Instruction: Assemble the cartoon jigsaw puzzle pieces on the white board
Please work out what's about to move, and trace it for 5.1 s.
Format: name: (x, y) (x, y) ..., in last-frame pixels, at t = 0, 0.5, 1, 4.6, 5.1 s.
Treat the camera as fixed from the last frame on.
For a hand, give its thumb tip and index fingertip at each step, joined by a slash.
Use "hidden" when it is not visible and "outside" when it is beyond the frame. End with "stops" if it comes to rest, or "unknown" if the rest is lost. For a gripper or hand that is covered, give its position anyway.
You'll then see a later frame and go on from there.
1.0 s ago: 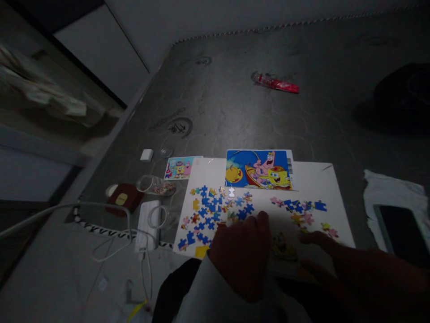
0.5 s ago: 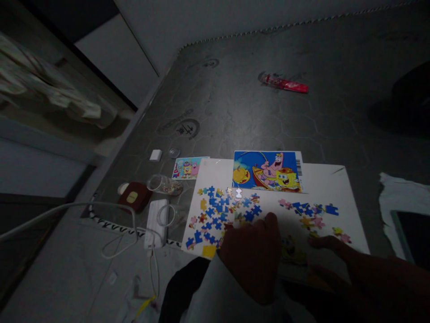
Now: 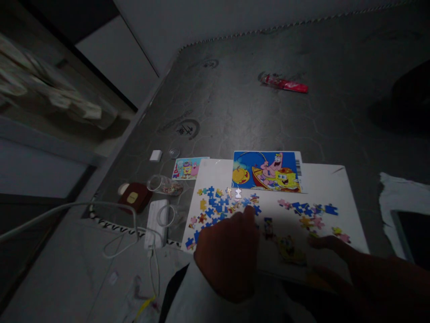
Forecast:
left hand: (245, 228)/(247, 219) (233, 209)/(226, 206) (232, 205)/(226, 203) (209, 203)/(208, 201) (217, 232)/(219, 224)

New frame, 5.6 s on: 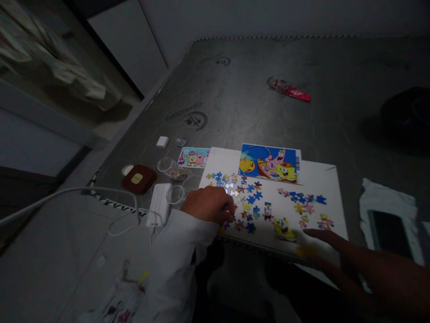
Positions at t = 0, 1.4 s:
left hand: (226, 217)/(230, 216) (231, 211)/(233, 207)
right hand: (310, 255)/(303, 231) (288, 245)/(286, 229)

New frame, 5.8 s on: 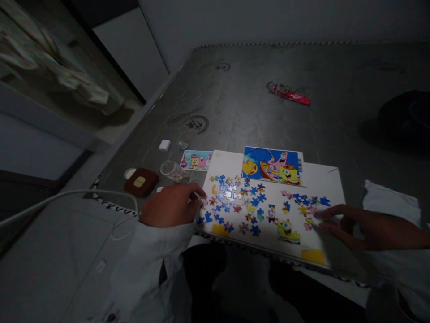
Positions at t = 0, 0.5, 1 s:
left hand: (197, 201)/(203, 197) (193, 195)/(202, 191) (202, 191)/(208, 185)

